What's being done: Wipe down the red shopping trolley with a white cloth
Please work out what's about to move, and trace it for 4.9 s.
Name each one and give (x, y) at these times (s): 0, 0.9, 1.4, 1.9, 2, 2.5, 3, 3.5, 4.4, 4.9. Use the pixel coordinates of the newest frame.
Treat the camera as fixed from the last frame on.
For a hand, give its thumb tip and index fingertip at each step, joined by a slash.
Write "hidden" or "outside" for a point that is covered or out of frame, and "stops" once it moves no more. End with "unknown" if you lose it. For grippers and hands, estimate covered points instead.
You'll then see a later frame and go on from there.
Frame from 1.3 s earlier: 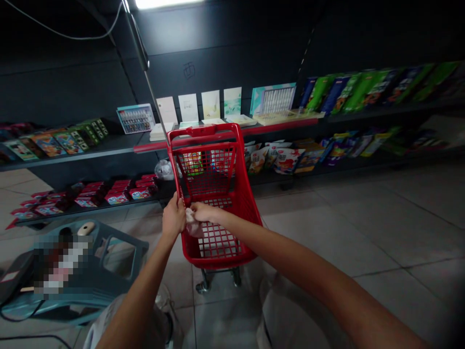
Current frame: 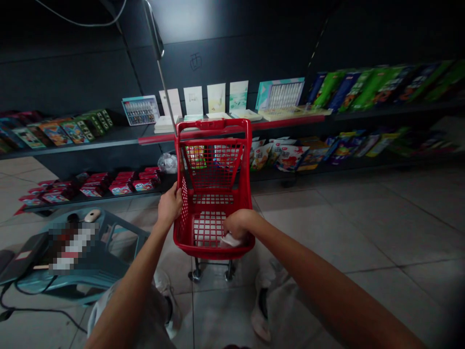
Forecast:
red shopping trolley: (214, 190) (208, 195) (208, 194) (209, 195) (209, 195) (206, 189) (207, 188) (214, 185) (219, 180) (222, 177)
white cloth: (230, 239) (226, 252) (233, 194) (235, 217) (233, 233) (230, 188) (232, 177) (234, 189) (244, 170) (201, 190)
left hand: (180, 190)/(181, 182) (224, 257)/(223, 235) (240, 262)/(222, 255) (240, 260)/(223, 254) (239, 260)/(222, 252) (230, 252)/(214, 249) (210, 247)/(197, 245) (189, 225)/(186, 236) (190, 215)/(190, 214) (185, 216)/(182, 211)
right hand: (240, 238)/(232, 243) (220, 250)/(216, 248) (230, 185)/(229, 188) (235, 223)/(231, 221) (235, 235)/(231, 233) (230, 183)/(228, 184) (234, 173)/(233, 175) (232, 180)/(235, 185) (241, 178)/(238, 174) (196, 205)/(190, 198)

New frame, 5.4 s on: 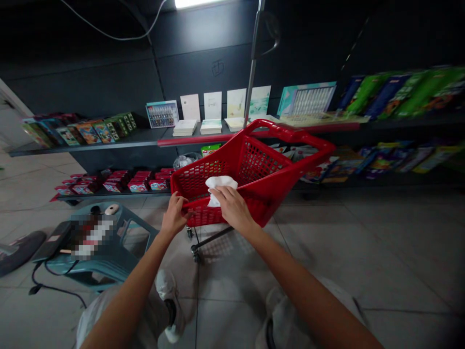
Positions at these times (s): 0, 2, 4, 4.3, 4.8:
red shopping trolley: (240, 181) (250, 178) stops
white cloth: (221, 188) hidden (210, 214) (224, 212) (271, 194)
left hand: (191, 211)/(189, 204) (194, 204)/(193, 186) (199, 209)/(199, 190) stops

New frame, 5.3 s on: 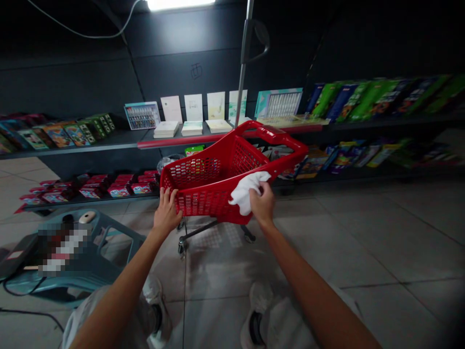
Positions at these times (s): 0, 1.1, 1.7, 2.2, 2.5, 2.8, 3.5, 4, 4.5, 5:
red shopping trolley: (225, 178) (227, 176) (226, 179) (225, 179) (225, 181) (226, 184) (220, 181) (211, 181) (193, 183) (188, 186)
white cloth: (248, 190) hidden (228, 177) (223, 184) (253, 177) (268, 176) (239, 189) (218, 199) (223, 190) (207, 188)
left hand: (180, 208)/(177, 190) (183, 211)/(178, 191) (183, 211)/(178, 192) (179, 209)/(174, 192) (175, 206)/(171, 191) (172, 203)/(169, 189) (213, 213)/(215, 190) (215, 219)/(211, 196) (189, 203)/(195, 202) (171, 203)/(179, 204)

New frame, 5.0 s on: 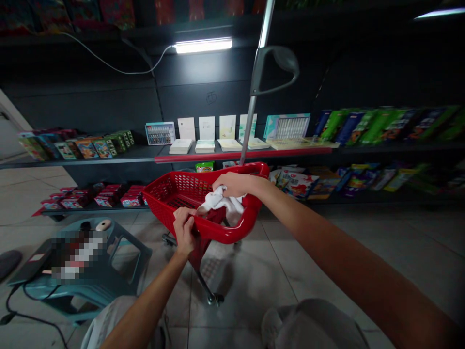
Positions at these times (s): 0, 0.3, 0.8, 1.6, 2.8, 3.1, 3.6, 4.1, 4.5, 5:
red shopping trolley: (206, 202) (204, 202) (207, 202) (214, 198) (203, 208) (201, 209) (201, 206) (189, 208) (192, 209) (170, 215)
white cloth: (224, 205) (234, 177) (256, 169) (201, 226) (260, 132) (254, 160) (248, 178) (244, 184) (252, 139) (203, 182)
left hand: (190, 217)/(197, 218) (182, 218)/(189, 218) (173, 213)/(182, 213) (174, 205)/(176, 213) (157, 196)/(164, 199) (142, 192)/(151, 189) (186, 204)/(193, 199) (198, 214)/(203, 212) (183, 212)/(190, 207) (140, 203)/(149, 204)
right hand: (224, 193)/(217, 199) (243, 171)/(235, 172) (270, 165)/(260, 160) (217, 246)/(217, 236) (268, 137)/(281, 120) (257, 164)/(259, 155) (252, 184)/(254, 182) (252, 189)/(250, 186) (271, 131)/(272, 121) (208, 175)/(209, 170)

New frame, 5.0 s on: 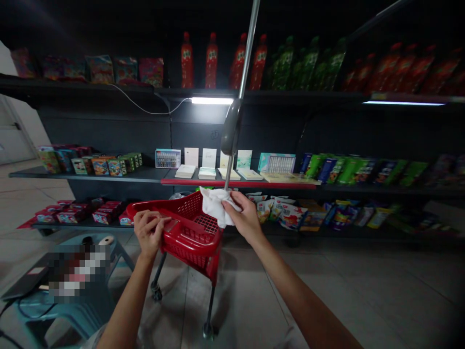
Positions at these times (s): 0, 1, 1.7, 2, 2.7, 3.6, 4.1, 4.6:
red shopping trolley: (185, 231) (201, 219) (210, 221) (206, 221) (201, 223) (206, 221) stops
white cloth: (217, 206) (193, 223) (200, 227) (209, 224) (191, 221) (228, 221) (225, 225) (225, 219)
left hand: (163, 218)/(168, 220) (182, 217)/(185, 209) (188, 217)/(182, 206) (192, 229)/(187, 220) (181, 227)/(178, 214) (176, 223)/(176, 209) stops
right hand: (222, 201)/(222, 197) (197, 227)/(196, 219) (212, 227)/(204, 222) (220, 226)/(215, 222) (194, 225)/(192, 216) (234, 225)/(232, 222) (226, 233)/(223, 219) (230, 219)/(226, 211)

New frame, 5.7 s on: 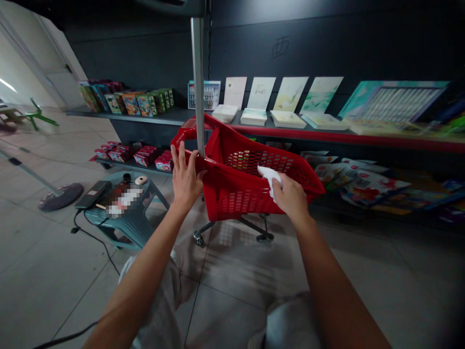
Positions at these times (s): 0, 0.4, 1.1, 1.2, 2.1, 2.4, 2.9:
white cloth: (270, 180) (296, 183) (271, 169) (265, 173) (265, 181) (279, 187) (289, 192)
left hand: (200, 172)/(201, 150) (201, 172)/(199, 149) (202, 171)/(200, 150) (202, 171)/(200, 150) (198, 167)/(195, 144) (197, 165)/(193, 142) (244, 181)/(244, 168)
right hand: (274, 180)/(272, 177) (297, 185)/(297, 179) (292, 162)/(283, 164) (284, 163)/(278, 165) (270, 177)/(269, 177) (290, 183)/(287, 179) (302, 180)/(310, 181)

